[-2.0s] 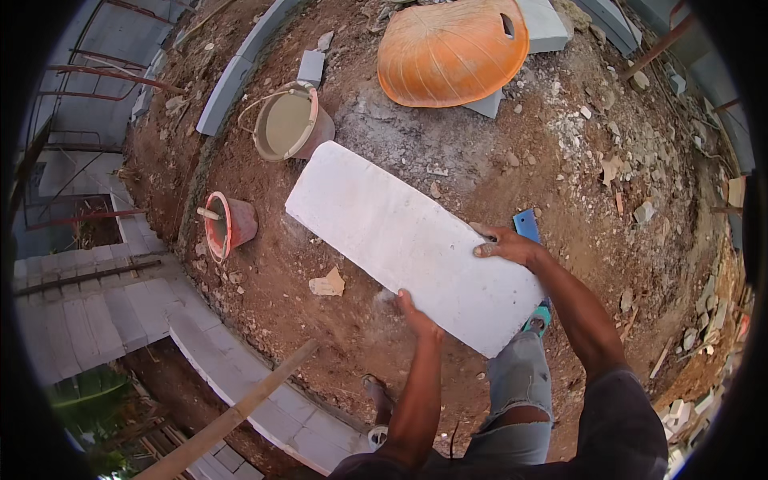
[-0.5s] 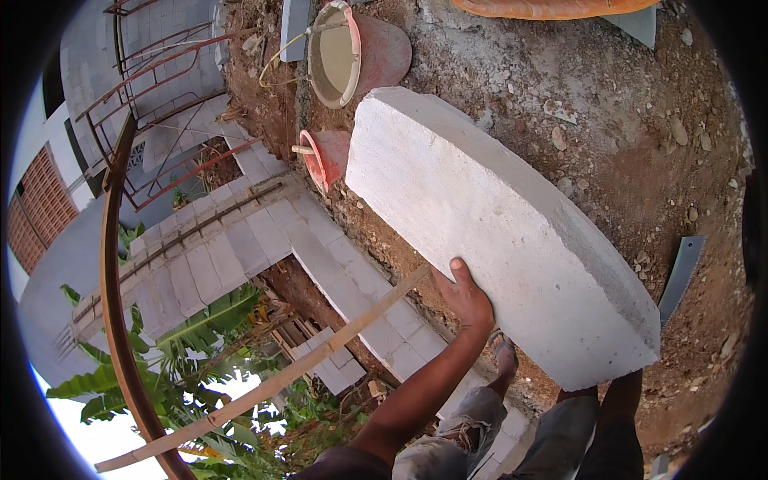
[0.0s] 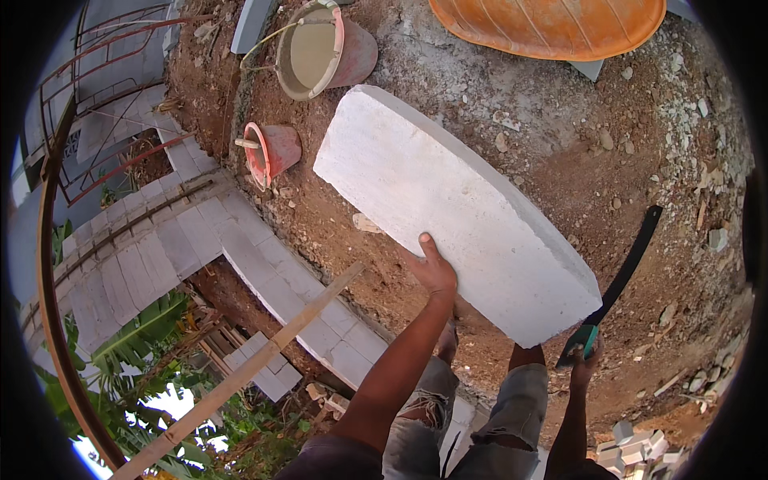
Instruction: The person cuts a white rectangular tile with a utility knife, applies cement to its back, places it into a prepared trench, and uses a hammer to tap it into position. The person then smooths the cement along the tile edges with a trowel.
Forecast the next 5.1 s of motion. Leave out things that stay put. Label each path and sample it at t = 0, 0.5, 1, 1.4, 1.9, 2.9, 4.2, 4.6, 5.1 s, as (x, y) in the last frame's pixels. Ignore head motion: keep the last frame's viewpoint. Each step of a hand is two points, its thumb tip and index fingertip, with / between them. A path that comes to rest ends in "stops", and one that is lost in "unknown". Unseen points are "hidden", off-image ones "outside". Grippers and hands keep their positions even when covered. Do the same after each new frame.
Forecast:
white rectangular concrete block: (458, 210) (465, 216) (481, 219) (473, 218) (463, 215) (466, 215) (456, 213) (461, 213) (463, 215)
hand saw with blue blade and green handle: (617, 288) (643, 289) (638, 288) (616, 305) (497, 212) (486, 225) (474, 246) (475, 235) (504, 265)
left hand: (422, 231)/(394, 235) (343, 163)/(308, 161) (380, 138)/(366, 140) (396, 138)/(390, 137) (384, 145)/(384, 139) (358, 173)/(364, 170) (371, 173)/(379, 169) (366, 174)/(375, 169) (362, 179)/(376, 173)
right hand: (584, 344)/(601, 331) (597, 319)/(608, 309) (600, 336)/(619, 324) (554, 464)/(606, 435) (499, 324)/(520, 272) (447, 329)/(484, 266) (309, 426)/(374, 385) (386, 395)/(437, 337) (430, 422)/(489, 376)

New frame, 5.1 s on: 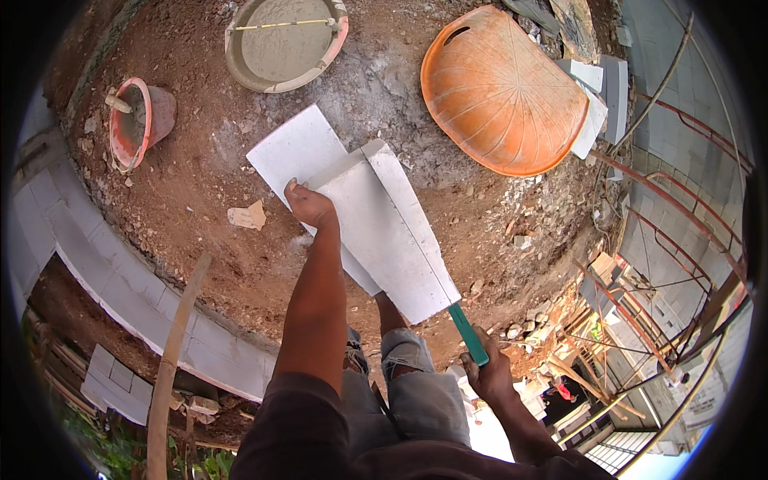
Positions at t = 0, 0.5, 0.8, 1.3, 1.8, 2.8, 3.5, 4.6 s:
hand saw with blue blade and green handle: (432, 270) (442, 291) (382, 184) (394, 206) (409, 226) (418, 251) (418, 239) (407, 225)
right hand: (458, 348)/(474, 319) (461, 364)/(477, 333) (397, 233)/(409, 206) (416, 261)/(427, 236) (434, 291)/(446, 263) (449, 313)/(449, 281) (435, 291)/(440, 263) (425, 273)/(429, 248)

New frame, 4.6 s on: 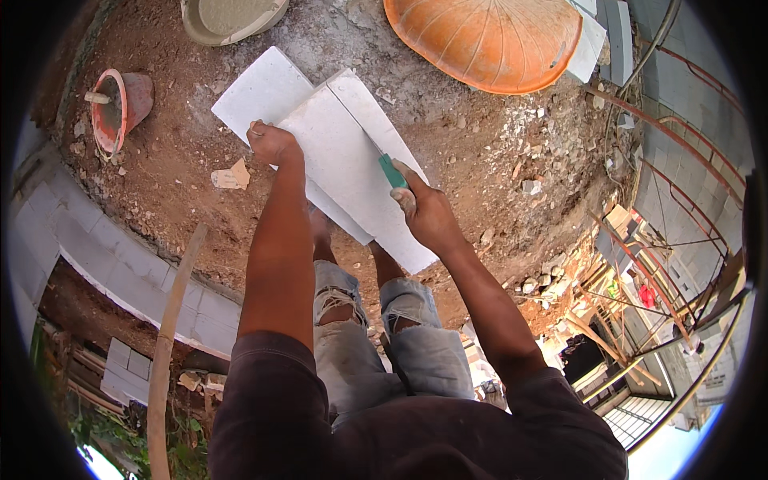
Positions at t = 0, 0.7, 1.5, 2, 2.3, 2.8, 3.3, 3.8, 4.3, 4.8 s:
white rectangular concrete block: (355, 166) (366, 167) (369, 168) stops
hand saw with blue blade and green handle: (379, 151) (432, 221) (435, 235) (442, 249) (397, 174) (411, 191) (427, 216) (440, 241) (417, 195) (442, 242)
left hand: (254, 124)/(263, 126) (260, 120)/(264, 120) (258, 119)/(267, 123) (257, 117)/(264, 121) (255, 116)/(261, 120) (259, 117)/(267, 121) (260, 117)/(268, 123) (253, 114)/(262, 118) (255, 114)/(261, 121) (316, 141)/(291, 151)
right hand: (404, 204)/(409, 177) (474, 302)/(475, 268) (474, 306)/(472, 273) (490, 329)/(484, 286) (426, 205)/(426, 186) (440, 233)/(443, 210) (464, 262)/(459, 241) (479, 298)/(473, 265) (428, 209)/(431, 198) (475, 286)/(470, 257)

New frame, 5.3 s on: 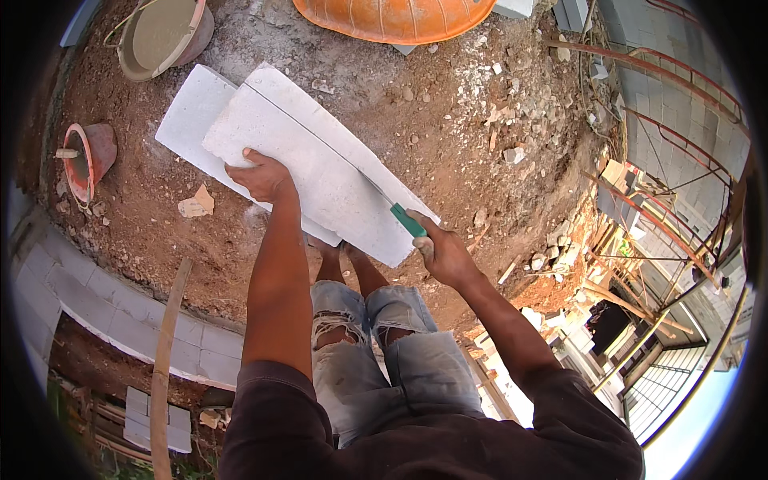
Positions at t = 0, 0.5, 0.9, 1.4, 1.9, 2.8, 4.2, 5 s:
hand saw with blue blade and green handle: (391, 204) (383, 194) (416, 232) (411, 225) (404, 213) (431, 242) (430, 235) (463, 286)
right hand: (421, 248)/(420, 220) (400, 229)/(399, 200) (450, 278)/(450, 246) (439, 265)/(439, 239) (426, 255)/(427, 223) (458, 289)/(459, 258) (466, 300)/(467, 268) (487, 346)/(491, 315)

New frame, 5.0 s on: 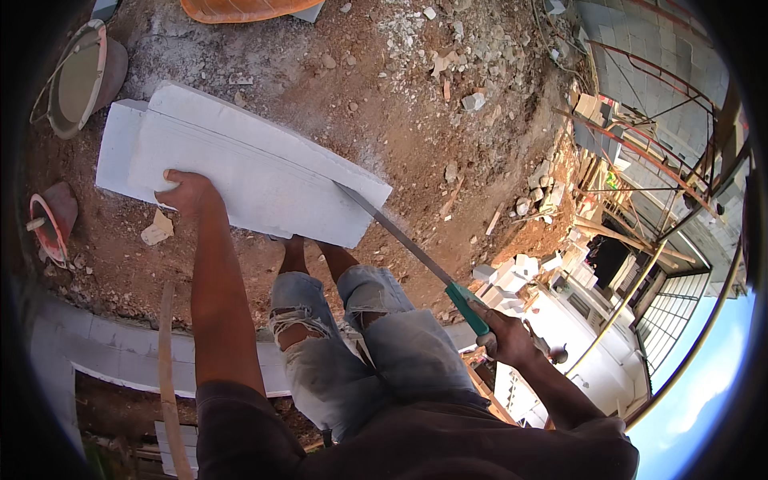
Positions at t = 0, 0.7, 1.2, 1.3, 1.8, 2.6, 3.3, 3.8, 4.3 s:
hand saw with blue blade and green handle: (422, 258) (350, 229) (358, 226) (352, 229) (344, 210) (385, 249) (335, 204) (364, 206) (422, 220)
right hand: (461, 322)/(460, 285) (422, 278)/(423, 241) (429, 290)/(427, 256) (427, 288)/(425, 254) (419, 270)/(417, 240) (463, 307)/(462, 277) (402, 239)/(400, 215) (417, 256)/(414, 230) (427, 280)/(426, 250)

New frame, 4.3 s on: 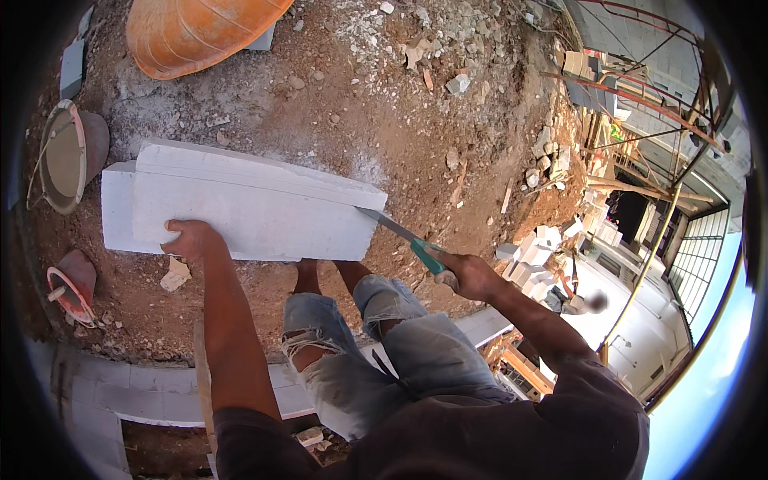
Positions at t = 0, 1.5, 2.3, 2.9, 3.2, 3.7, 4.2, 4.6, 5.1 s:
white rectangular concrete block: (258, 204) (240, 211) (253, 191) (310, 340) (314, 402) (293, 438) (236, 462) (201, 452) (190, 434)
hand saw with blue blade and green handle: (403, 233) (252, 131) (211, 147) stops
left hand: (168, 222)/(171, 245) (168, 220)/(164, 244) (281, 268)/(284, 256) (294, 379)/(296, 340) (288, 448)/(262, 391) (365, 423)/(271, 472) (240, 432)/(197, 413) (256, 418)/(254, 414) (243, 421)/(238, 409)
right hand: (438, 279)/(431, 249) (365, 185)/(345, 167) (374, 189)/(356, 203) (404, 346)/(394, 325) (381, 418)/(368, 333) (365, 435)/(349, 358) (312, 444)/(209, 479) (271, 444)/(155, 470) (289, 445)/(166, 449)

